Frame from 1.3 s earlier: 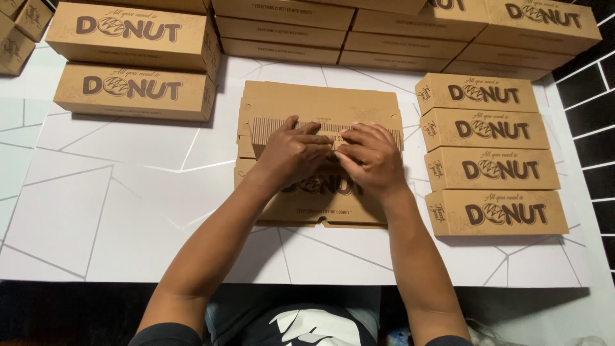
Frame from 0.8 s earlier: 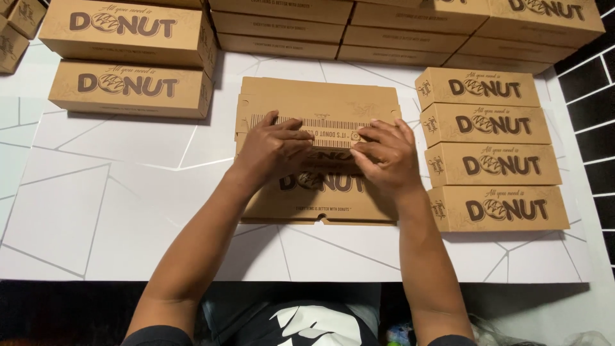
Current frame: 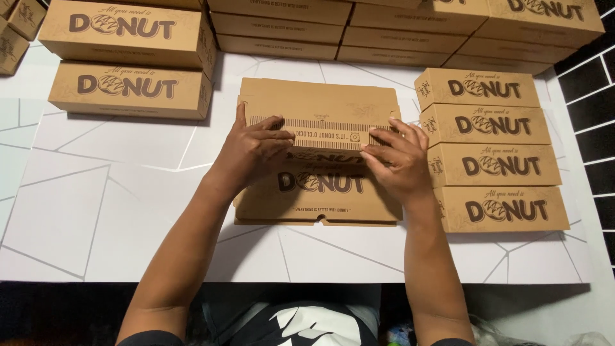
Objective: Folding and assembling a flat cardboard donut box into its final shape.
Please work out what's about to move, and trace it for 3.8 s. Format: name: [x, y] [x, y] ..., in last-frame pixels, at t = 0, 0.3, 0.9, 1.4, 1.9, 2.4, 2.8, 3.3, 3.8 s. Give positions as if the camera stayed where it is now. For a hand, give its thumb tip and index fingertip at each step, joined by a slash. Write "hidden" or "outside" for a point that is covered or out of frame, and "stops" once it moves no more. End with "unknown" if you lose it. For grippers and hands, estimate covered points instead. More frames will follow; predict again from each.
left hand: [287, 150]/[291, 146] [273, 150]/[271, 122] [277, 160]/[267, 131] [298, 168]/[299, 171] [296, 168]/[296, 172] [276, 159]/[252, 121] [273, 126]/[261, 102] [263, 154]/[247, 108] [280, 154]/[257, 112]
right hand: [366, 155]/[367, 151] [374, 152]/[374, 144] [378, 161]/[393, 138] [350, 174]/[353, 170] [347, 171]/[349, 169] [368, 181]/[386, 146] [378, 160]/[396, 125] [378, 157]/[407, 119] [384, 148]/[401, 125]

